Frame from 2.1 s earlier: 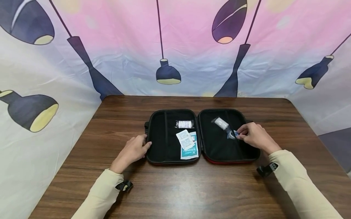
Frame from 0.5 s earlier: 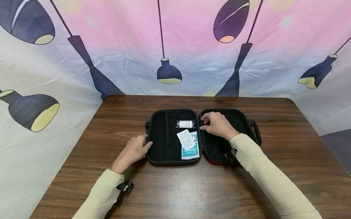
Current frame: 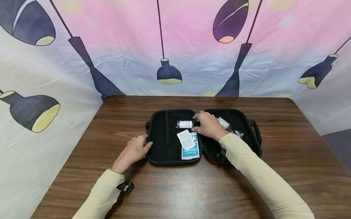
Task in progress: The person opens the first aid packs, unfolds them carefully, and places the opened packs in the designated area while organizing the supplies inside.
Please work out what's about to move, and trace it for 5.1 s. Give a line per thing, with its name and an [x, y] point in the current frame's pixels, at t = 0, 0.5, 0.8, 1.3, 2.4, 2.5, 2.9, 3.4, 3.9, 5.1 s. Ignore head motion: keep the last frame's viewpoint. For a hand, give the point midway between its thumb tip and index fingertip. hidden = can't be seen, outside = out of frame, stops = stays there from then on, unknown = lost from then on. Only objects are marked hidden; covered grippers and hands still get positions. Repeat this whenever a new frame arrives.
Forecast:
wrapped bandage roll with printed label: [185, 124] [185, 125] [185, 124] [186, 123] [247, 135] [249, 138] [247, 141] [248, 142] [243, 143] [237, 144]
right hand: [188, 124] [185, 125] [185, 125] [187, 125] [251, 138] [253, 141] [252, 144] [254, 145] [247, 145] [240, 147]

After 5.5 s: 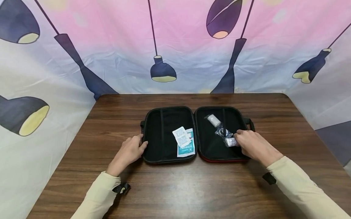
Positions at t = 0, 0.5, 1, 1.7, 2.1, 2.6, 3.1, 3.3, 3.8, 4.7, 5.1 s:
wrapped bandage roll with printed label: [232, 142] [245, 138] [233, 140] [226, 140] stops
small white wipe packet: [179, 133] [179, 133] [179, 133] [179, 133] [179, 133] [179, 133] [179, 133] [179, 134] [180, 135] [156, 120] [152, 119]
left hand: [140, 138] [139, 137] [139, 137] [139, 137] [140, 137] [155, 132] [172, 134] [171, 136] [171, 134] [147, 118] [144, 118]
right hand: [237, 144] [248, 136] [234, 142] [231, 140] [233, 138] [242, 132] stops

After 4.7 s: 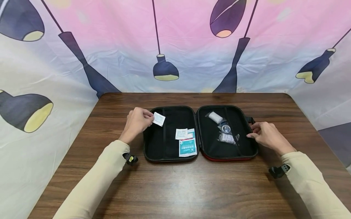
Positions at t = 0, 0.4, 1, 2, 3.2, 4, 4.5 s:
small white wipe packet: [159, 119] [155, 119] [168, 122] stops
small white wipe packet: [182, 134] [182, 134] [182, 134] [182, 134] [182, 136] [159, 131] [160, 133]
left hand: [149, 117] [146, 117] [157, 122] [170, 130] [174, 134] [147, 127] [148, 129]

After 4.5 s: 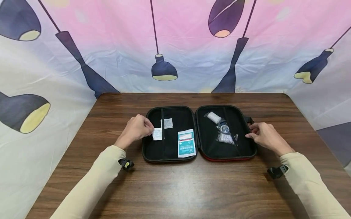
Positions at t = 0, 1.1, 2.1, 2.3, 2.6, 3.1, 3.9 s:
small white wipe packet: [158, 134] [166, 135] stops
teal and white sachet: [186, 143] [186, 143] [186, 143] [187, 143] [186, 142] [170, 131] hidden
left hand: [147, 130] [161, 129] [175, 136] [175, 135] [172, 131] [157, 121] unknown

